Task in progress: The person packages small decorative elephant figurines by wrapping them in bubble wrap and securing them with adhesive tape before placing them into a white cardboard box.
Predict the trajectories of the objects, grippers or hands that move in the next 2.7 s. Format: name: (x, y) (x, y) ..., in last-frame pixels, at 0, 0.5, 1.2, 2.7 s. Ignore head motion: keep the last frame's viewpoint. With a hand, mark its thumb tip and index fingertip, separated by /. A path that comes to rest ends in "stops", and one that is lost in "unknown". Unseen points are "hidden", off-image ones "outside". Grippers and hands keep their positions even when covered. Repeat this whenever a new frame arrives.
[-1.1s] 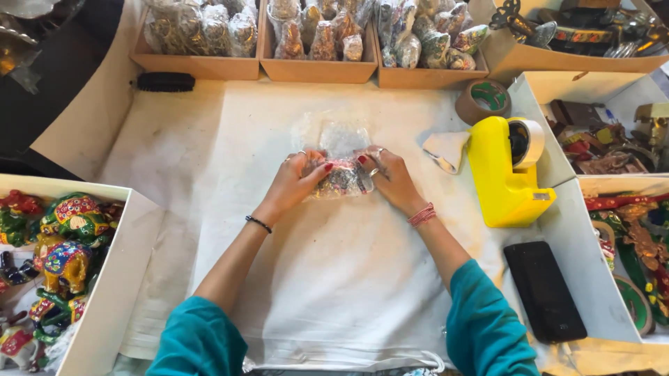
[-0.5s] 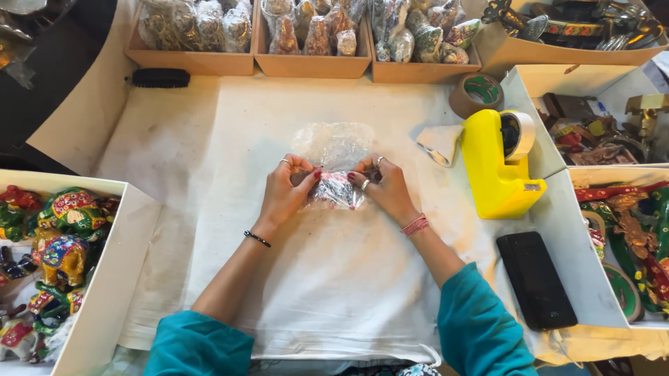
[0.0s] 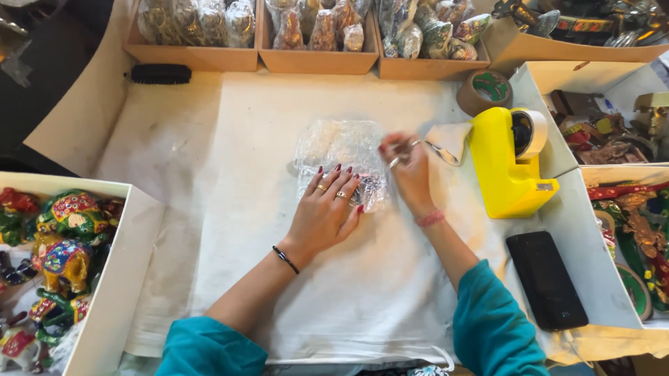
clear bubble wrap sheet: (341, 159) (341, 162) (343, 184) (323, 184)
small painted elephant figurine: (348, 189) (351, 187) (350, 195) (338, 199)
left hand: (355, 208)/(355, 177) (363, 211)/(354, 181) (349, 208)/(332, 199) (338, 188)/(335, 168)
right hand: (385, 146)/(389, 141) (376, 146)/(374, 141) (362, 221)/(363, 202) (366, 195)/(362, 184)

